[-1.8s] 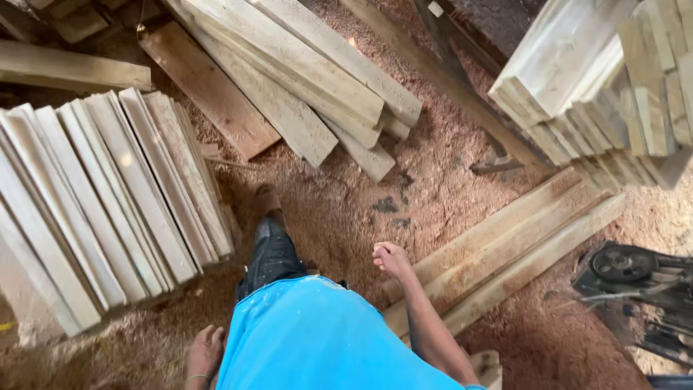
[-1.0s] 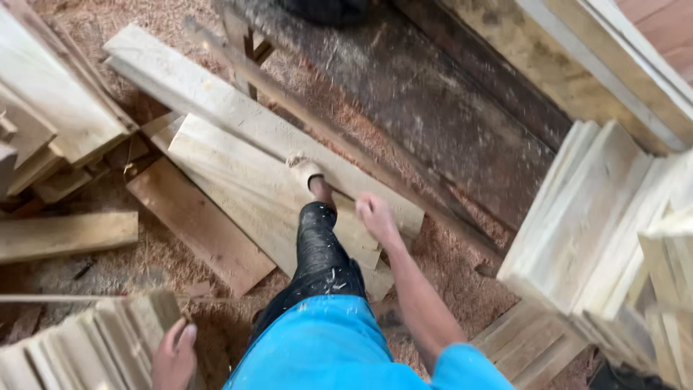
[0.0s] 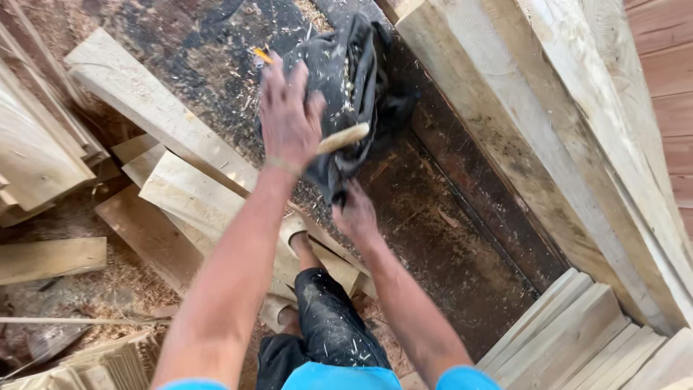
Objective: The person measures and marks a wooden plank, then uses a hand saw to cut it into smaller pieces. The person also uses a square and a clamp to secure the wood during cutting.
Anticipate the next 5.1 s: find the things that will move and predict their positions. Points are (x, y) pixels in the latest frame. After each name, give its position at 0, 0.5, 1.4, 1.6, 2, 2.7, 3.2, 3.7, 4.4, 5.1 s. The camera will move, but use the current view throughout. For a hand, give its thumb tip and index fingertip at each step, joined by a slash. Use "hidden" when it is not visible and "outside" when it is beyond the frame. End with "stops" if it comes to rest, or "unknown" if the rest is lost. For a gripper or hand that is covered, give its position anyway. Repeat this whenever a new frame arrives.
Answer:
dark cloth: (341, 97) (352, 176) (352, 176) (352, 176) (352, 176) (352, 176) (352, 176) (352, 176) (352, 176) hidden
yellow pencil: (263, 55) (242, 92) hidden hidden hidden outside outside outside outside hidden
small pale oblong block: (342, 139) (363, 206) (322, 156) hidden hidden hidden hidden hidden hidden hidden
left hand: (317, 91)/(299, 61) (240, 87)/(242, 85) outside outside outside outside outside outside outside outside
right hand: (337, 198)/(340, 177) (395, 254)/(425, 225) (318, 170)/(316, 170) (246, 229)/(236, 227) outside outside outside outside outside outside

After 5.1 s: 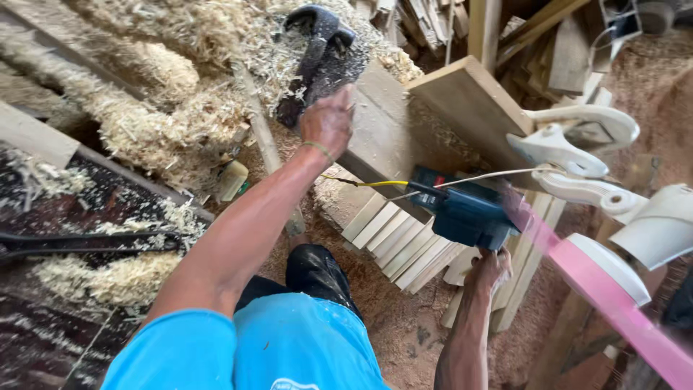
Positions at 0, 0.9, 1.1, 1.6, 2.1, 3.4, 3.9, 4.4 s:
metal try square: hidden (273, 31) (238, 60) (187, 5) (54, 125) outside outside outside
long thin wooden stick: (263, 135) (263, 135) (252, 122) (154, 40) (211, 34) outside stops
claw hammer: (316, 49) (316, 49) (316, 49) (316, 49) (316, 49) (122, 208) (2, 350) (2, 350)
left hand: (351, 97)/(350, 91) (253, 51)/(257, 43) (216, 87)/(213, 67) (199, 59)/(187, 34) (80, 228)/(104, 226) outside (21, 333)/(12, 321) outside
right hand: (494, 242)/(492, 240) (364, 285)/(364, 283) (318, 206)/(325, 204) (264, 136)/(276, 103) (266, 117)/(271, 100) (207, 225)/(214, 205) (92, 255)/(87, 232) (74, 275)/(62, 264)

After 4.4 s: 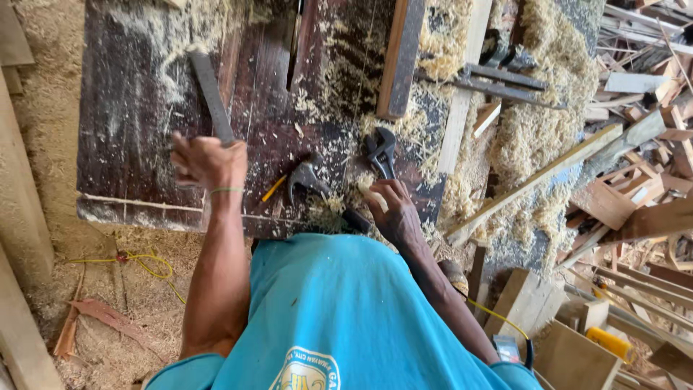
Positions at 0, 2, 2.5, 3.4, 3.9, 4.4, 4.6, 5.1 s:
metal try square: (212, 97) hidden hidden (330, 42) (331, 36) outside outside outside
wooden saw fence: (403, 54) (421, 89) (420, 88) (403, 79) (406, 51) (407, 33) (411, 19) (411, 12)
right hand: (368, 200)/(371, 190) (432, 133)/(430, 136) (429, 118)/(429, 125) (390, 102)/(403, 99) (391, 97)/(405, 98) (384, 104)/(398, 107) (384, 108)/(396, 111) (382, 115)/(396, 110)

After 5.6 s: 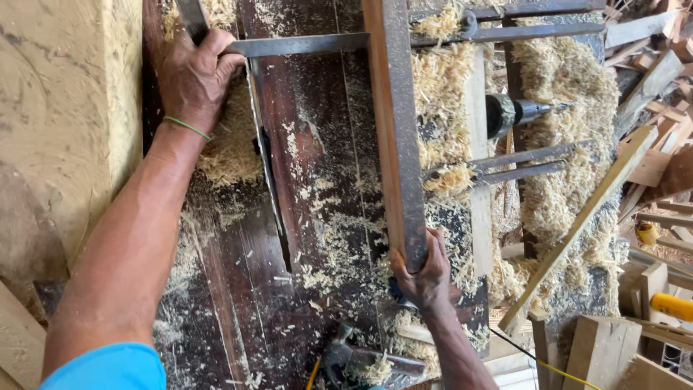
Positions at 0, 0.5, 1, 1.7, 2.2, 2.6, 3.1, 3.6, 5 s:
metal try square: (292, 44) (302, 50) (298, 47) (304, 47) (299, 49) (299, 51) (315, 88) (324, 222) hidden
wooden saw fence: (396, 130) (389, 117) (389, 117) (389, 117) (389, 117) (389, 117) (389, 117) (389, 117) (432, 209)
left hand: (243, 54)/(226, 42) (252, 59)/(237, 50) (255, 52)/(225, 17) (254, 59)/(241, 50) (248, 64)/(229, 54) (245, 62)/(230, 57) (249, 105)/(231, 101) (281, 236)/(268, 230) unknown
right hand: (396, 255)/(414, 236) (496, 48)/(498, 34) (492, 5)/(493, 12) (484, 25)/(482, 20) (474, 32)/(487, 25) (470, 11)/(481, 48) (476, 26)/(477, 28) (474, 82)/(471, 99) (426, 208)/(451, 198)

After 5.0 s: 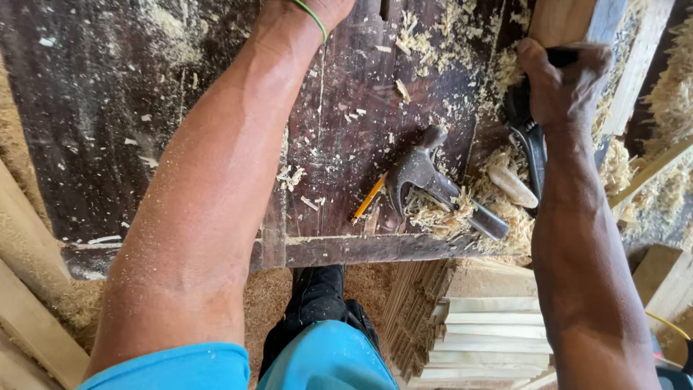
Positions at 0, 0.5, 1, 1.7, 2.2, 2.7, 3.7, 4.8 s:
metal try square: hidden hidden hidden outside outside outside (338, 18) (348, 17)
black adjustable wrench: (533, 152) (533, 152) (533, 152) (533, 152) (533, 152) (504, 130) outside outside
wooden saw fence: (574, 22) (568, 30) (585, 12) outside stops
right hand: (531, 57)/(563, 56) (520, 62)/(551, 66) (519, 63)/(560, 29) outside outside (475, 155)/(490, 136) (678, 37)/(648, 48) (646, 65)/(615, 81)

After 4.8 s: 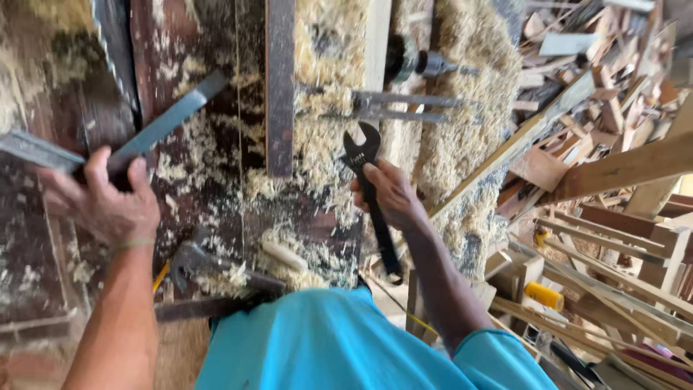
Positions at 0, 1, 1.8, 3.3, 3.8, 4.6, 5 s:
black adjustable wrench: (371, 195) (345, 158) (427, 99) (424, 106) (333, 166) (427, 107) (362, 161)
wooden saw fence: (279, 85) (276, 64) (278, 52) (279, 55) (278, 53) (280, 52) (279, 65)
left hand: (133, 171)/(103, 155) (292, 107)/(254, 75) (296, 103)/(255, 72) stops
right hand: (371, 166)/(361, 173) (352, 135)/(334, 148) (393, 99)/(393, 106) (396, 102)/(397, 116) (345, 138)/(327, 147) (391, 100)/(397, 115) (355, 136)/(352, 148)

